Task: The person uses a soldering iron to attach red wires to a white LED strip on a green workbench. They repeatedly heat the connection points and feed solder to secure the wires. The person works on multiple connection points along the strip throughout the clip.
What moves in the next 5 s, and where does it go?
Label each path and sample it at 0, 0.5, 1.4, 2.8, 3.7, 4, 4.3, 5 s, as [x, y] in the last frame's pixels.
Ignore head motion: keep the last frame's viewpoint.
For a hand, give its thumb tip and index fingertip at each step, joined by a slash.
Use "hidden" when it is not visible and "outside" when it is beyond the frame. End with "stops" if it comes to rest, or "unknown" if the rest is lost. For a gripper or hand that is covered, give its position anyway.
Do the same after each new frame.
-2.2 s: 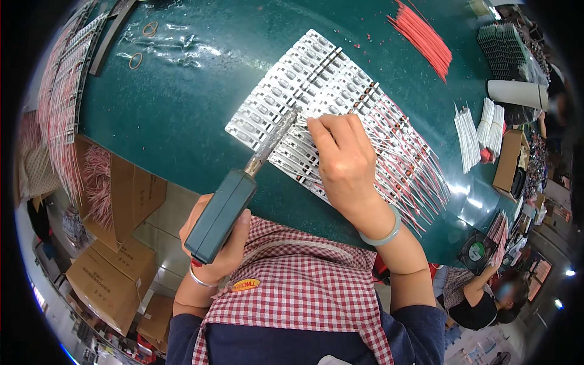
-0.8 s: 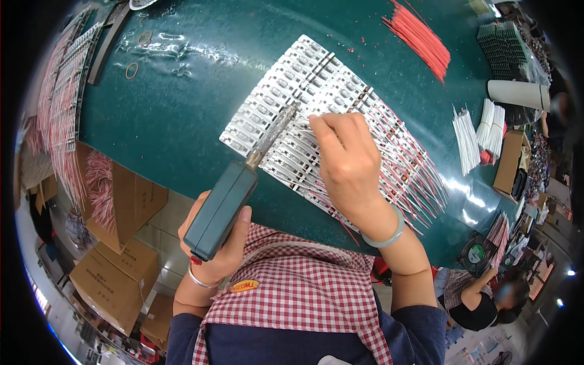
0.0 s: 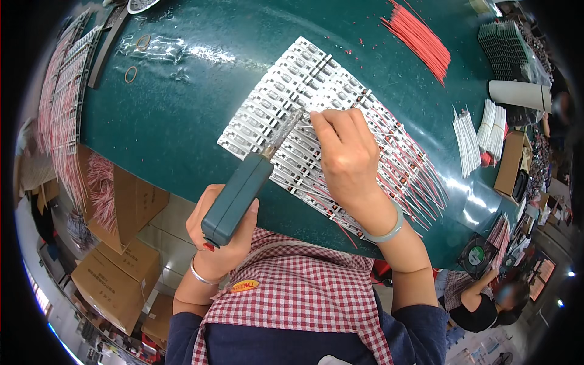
dark green soldering gun: [248, 180] [237, 182] [244, 172] [244, 166] [260, 152] [246, 153] [235, 151] [243, 143]
small bunch of white wires: [310, 113] [315, 111] [315, 106] [319, 100] [324, 92] [324, 93] [334, 83] [328, 88]
left hand: [252, 203]/[243, 193] [246, 206]/[237, 192] [251, 198]/[243, 187] [251, 191]/[244, 180] [260, 182]/[252, 167] [253, 182]/[244, 168] [253, 185]/[236, 164] [256, 175]/[246, 158]
right hand: [323, 134]/[320, 114] [327, 134]/[325, 112] [327, 128]/[325, 108] [331, 122]/[329, 101] [335, 112]/[335, 94] [337, 112]/[332, 93] [343, 109]/[343, 84] [340, 100]/[337, 93]

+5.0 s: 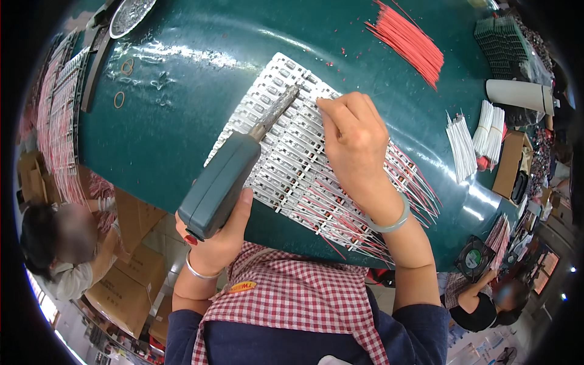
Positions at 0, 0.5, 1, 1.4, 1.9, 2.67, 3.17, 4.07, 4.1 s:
dark green soldering gun: [234, 162] [245, 157] [246, 157] [221, 164] [205, 152] [211, 134] [237, 141] [258, 139] [256, 139]
single white wire: hidden hidden hidden hidden [447, 134] [393, 88] [329, 94] [325, 91] [325, 92]
left hand: [247, 191]/[236, 175] [252, 187]/[243, 174] [253, 187]/[244, 174] [241, 195]/[227, 176] [222, 179]/[213, 163] [230, 166]/[217, 151] [252, 175]/[238, 159] [261, 170]/[252, 162] [260, 170]/[251, 162]
right hand: [328, 112]/[324, 106] [326, 111]/[324, 104] [327, 110]/[326, 105] [330, 111]/[330, 107] [446, 139]/[448, 138] [401, 95]/[402, 92] [331, 98]/[332, 97] stops

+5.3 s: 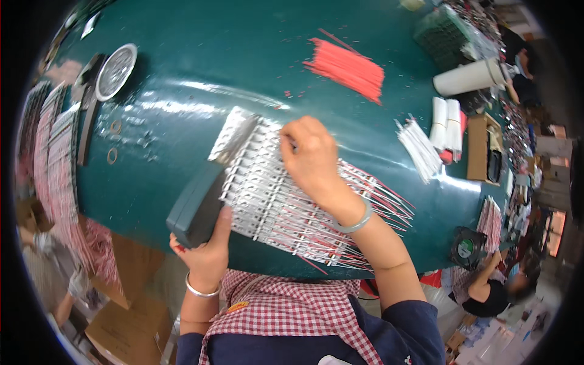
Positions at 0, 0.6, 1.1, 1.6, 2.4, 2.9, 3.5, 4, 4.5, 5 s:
dark green soldering gun: [206, 184] [178, 185] [172, 141] [149, 191] [207, 180] [228, 174] [228, 174] [213, 181] [222, 183] [228, 183]
small bunch of red wires: hidden hidden [317, 47] [296, 84] [313, 139] [314, 138] [314, 139] [316, 138] [309, 143] [308, 145]
left hand: [226, 213]/[213, 202] [207, 193]/[185, 186] [190, 183]/[175, 181] [180, 210]/[170, 197] [224, 206]/[212, 193] [239, 202]/[229, 194] [237, 202]/[227, 192] [231, 206]/[219, 197] [233, 208]/[222, 198] [235, 209]/[227, 199]
right hand: [284, 137]/[287, 138] [316, 71]/[319, 69] [310, 63]/[314, 58] [306, 107]/[300, 102] [294, 136]/[283, 127] [294, 140]/[286, 126] [294, 141]/[285, 128] [296, 140]/[290, 127] [288, 148]/[281, 135] [288, 148]/[282, 134]

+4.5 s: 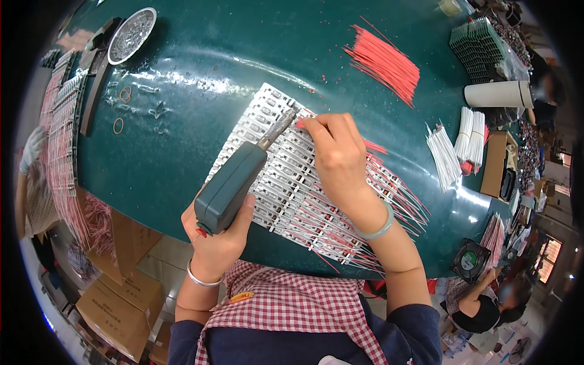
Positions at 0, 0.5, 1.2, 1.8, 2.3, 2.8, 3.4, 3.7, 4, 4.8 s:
dark green soldering gun: [241, 168] [248, 168] [233, 177] [244, 178] [233, 182] [235, 188] [232, 189] [222, 194] [225, 198] [223, 203]
small bunch of red wires: [339, 135] [338, 137] [336, 141] [333, 142] [334, 143] [329, 148] [327, 149] [327, 150] [322, 157] [321, 158]
left hand: [251, 197]/[239, 185] [252, 198]/[245, 187] [244, 205]/[234, 195] [247, 206]/[241, 199] [244, 210]/[233, 199] [243, 214]/[233, 204] [240, 217]/[231, 207] [235, 221]/[224, 209] [235, 224]/[225, 211] [234, 228]/[224, 217]
right hand: [315, 137]/[311, 123] [316, 137]/[311, 122] [314, 143]/[311, 128] [309, 143]/[306, 129] [311, 144]/[307, 130] [305, 150]/[301, 136] [305, 150]/[301, 136] [306, 152]/[301, 137] [302, 160]/[296, 144] [299, 159]/[295, 145]

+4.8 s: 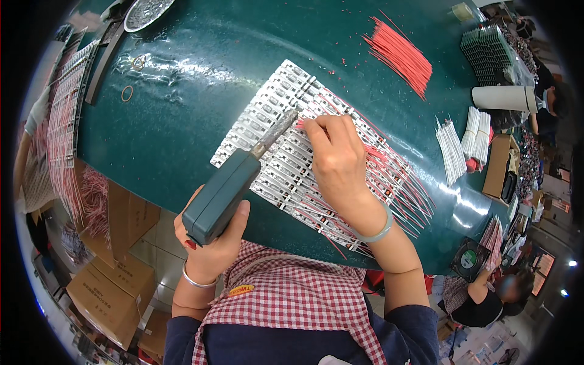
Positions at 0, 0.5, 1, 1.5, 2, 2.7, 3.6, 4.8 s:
dark green soldering gun: [234, 176] [232, 181] [240, 180] [223, 186] [232, 189] [225, 194] [229, 199] [224, 207]
small bunch of red wires: [337, 139] [334, 145] [332, 145] [331, 145] [327, 150] [325, 151] [321, 160] [316, 166]
left hand: [243, 203]/[233, 191] [240, 207]/[230, 197] [242, 207]/[237, 200] [235, 213]/[224, 201] [238, 215]/[229, 205] [234, 220]/[224, 206] [234, 222]/[226, 215] [231, 231]/[222, 220]
right hand: [314, 138]/[312, 123] [312, 146]/[308, 129] [315, 145]/[305, 129] [310, 145]/[306, 129] [307, 153]/[302, 135] [310, 151]/[299, 134] [301, 161]/[296, 145] [296, 167]/[290, 151]

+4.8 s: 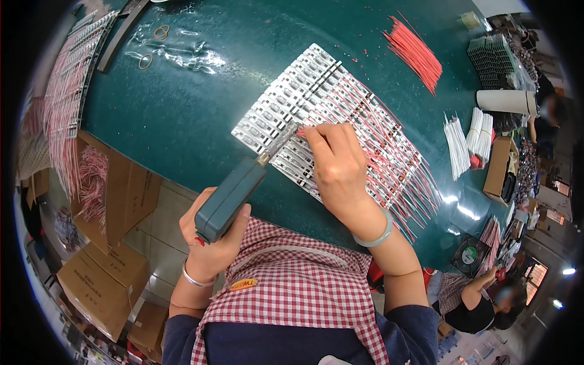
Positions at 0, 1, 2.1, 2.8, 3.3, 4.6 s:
dark green soldering gun: [240, 182] [229, 191] [221, 197] [231, 199] [216, 204] [211, 211]
small bunch of red wires: [336, 146] [331, 154] [329, 158] [324, 161] [324, 161] [317, 169]
left hand: [245, 209]/[236, 196] [238, 217]/[229, 202] [231, 221]/[224, 207] [235, 222]/[227, 212] [228, 227]/[219, 213] [224, 235]/[214, 219]
right hand: [315, 146]/[312, 129] [310, 154]/[306, 137] [307, 157]/[305, 141] [303, 157]/[301, 144] [303, 159]/[301, 144] [299, 165]/[295, 151]

